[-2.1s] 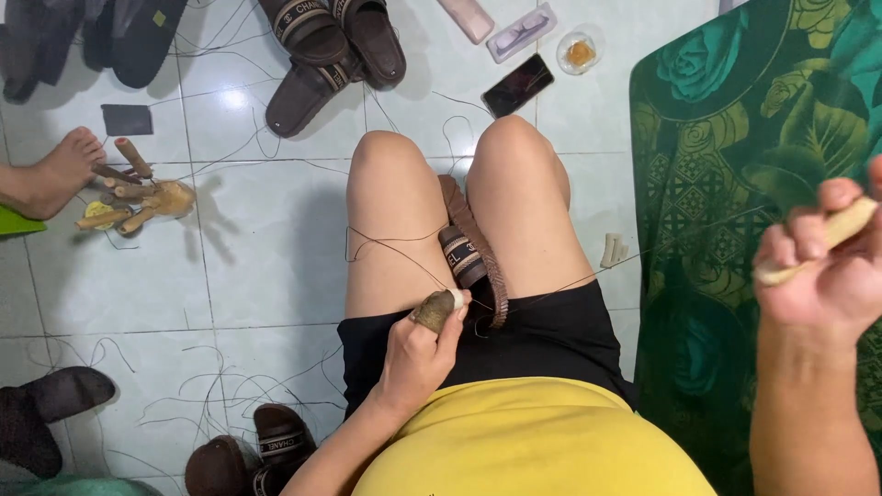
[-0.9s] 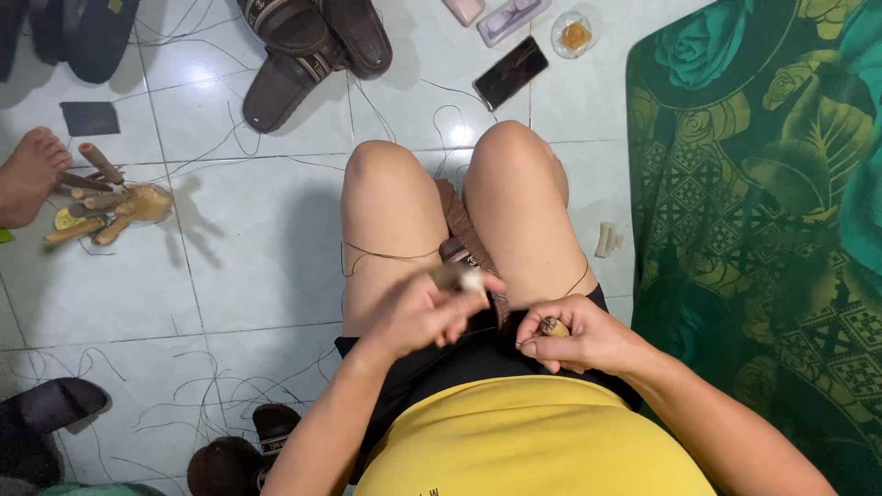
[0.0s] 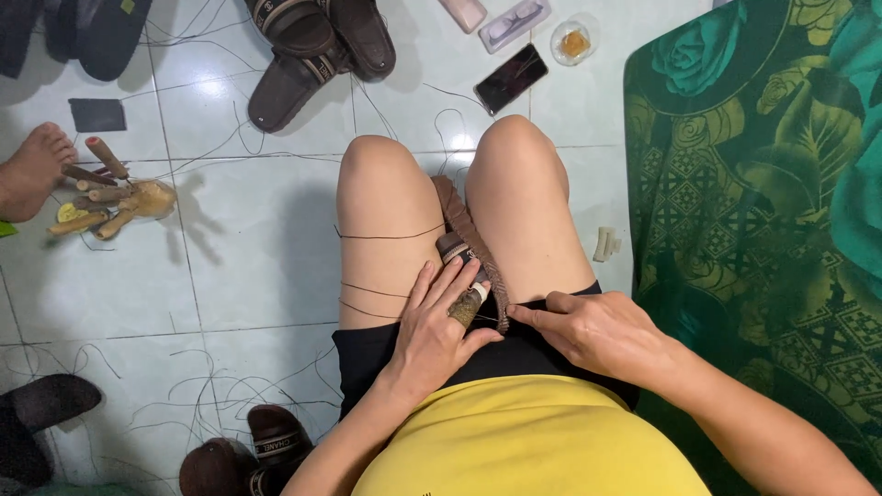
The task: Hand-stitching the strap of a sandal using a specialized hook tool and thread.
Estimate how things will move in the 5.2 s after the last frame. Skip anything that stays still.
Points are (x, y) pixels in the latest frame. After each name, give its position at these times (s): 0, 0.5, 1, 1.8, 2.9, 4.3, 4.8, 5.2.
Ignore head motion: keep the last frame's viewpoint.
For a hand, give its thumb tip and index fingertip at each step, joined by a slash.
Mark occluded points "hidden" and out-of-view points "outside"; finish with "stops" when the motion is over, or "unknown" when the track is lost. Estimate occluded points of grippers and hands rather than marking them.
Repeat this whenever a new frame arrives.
wooden-handled hook tool: hidden hidden hidden (573, 317) (508, 329) (537, 304) (565, 316) hidden
dark stitching thread: (379, 291) (379, 291) (375, 308) (384, 314) (378, 307) (511, 232) (404, 295) (376, 302)
left hand: (502, 337)/(486, 284) (507, 331)/(492, 283) (478, 346)/(478, 339) (484, 302)/(479, 295) (475, 319)/(483, 355) (450, 193)/(453, 205) (328, 297)/(344, 298) (223, 282)/(209, 282)
right hand: (542, 323)/(513, 314) (527, 321)/(508, 314) (521, 326)/(509, 320) (606, 333)/(562, 308) (523, 332)/(513, 334) (518, 327)/(516, 328) (582, 325)/(545, 301) (537, 331)/(509, 311)

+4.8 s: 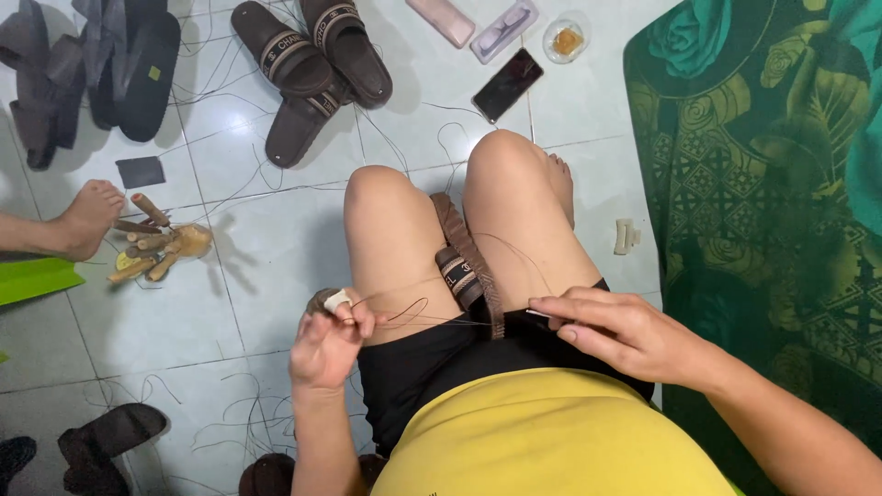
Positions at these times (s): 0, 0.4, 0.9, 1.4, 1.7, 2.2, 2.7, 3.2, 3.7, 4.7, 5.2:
brown slide sandal with lettered strap: (466, 267) (466, 267) (464, 259) (466, 256) (464, 255) (474, 235) (481, 246) stops
wooden-handled hook tool: (549, 316) hidden hidden hidden hidden hidden hidden hidden hidden (612, 342) (572, 343)
dark stitching thread: (413, 306) (390, 314) (377, 312) (377, 312) (377, 312) (377, 312) (408, 338) (504, 317) (514, 334) (411, 346) (415, 341)
left hand: (333, 316)/(349, 315) (242, 311)/(230, 312) (509, 341)/(482, 294) (509, 338)/(486, 294) (510, 340)/(484, 296) (511, 338)/(478, 292) (231, 361)/(228, 365) (499, 341)/(482, 351) (512, 352)/(514, 346) (502, 343)/(499, 341) (523, 346)/(511, 360)
right hand: (566, 322)/(529, 303) (535, 330)/(506, 314) (533, 323)/(509, 320) (524, 324)/(505, 321) (513, 329)/(505, 324) (533, 334)/(515, 320) (535, 329)/(518, 317) (552, 325)/(534, 314) (547, 333)/(530, 324) (593, 362)/(573, 330) (545, 363)/(550, 351)

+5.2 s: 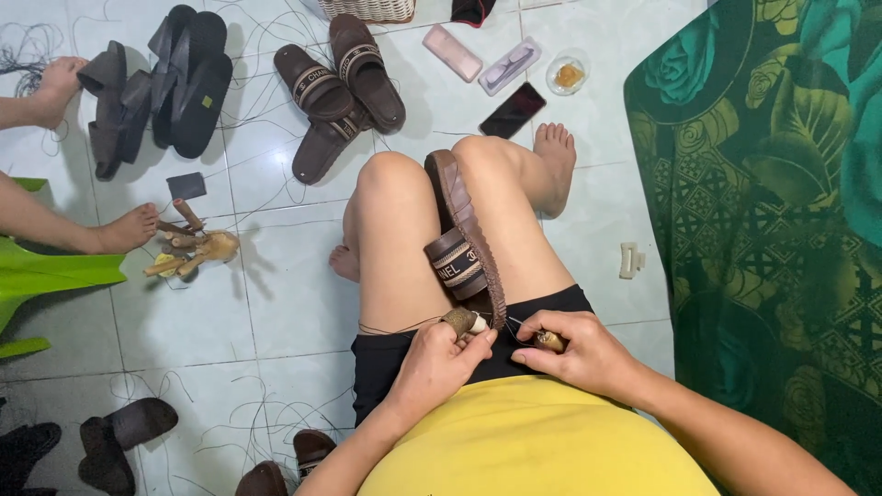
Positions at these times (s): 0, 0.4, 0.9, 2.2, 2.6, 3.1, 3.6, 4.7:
wooden-handled hook tool: (543, 338) (536, 356) hidden (529, 296) (545, 298) hidden hidden hidden
dark stitching thread: (397, 329) (399, 327) (490, 335) (554, 253) (380, 297) (442, 302) (381, 266) (376, 302)
left hand: (493, 334)/(482, 349) (496, 338)/(466, 356) (465, 322)/(463, 335) (447, 181)/(456, 194) (490, 329)/(491, 335) (418, 297)/(396, 264) (498, 327)/(487, 284) (469, 350)/(453, 354)
right hand: (516, 356)/(522, 344) (511, 366)/(512, 357) (568, 302)/(550, 295) (502, 320)/(497, 320) (531, 308)/(509, 291) (537, 327)/(505, 305) (542, 330)/(510, 306) (540, 341)/(507, 330)

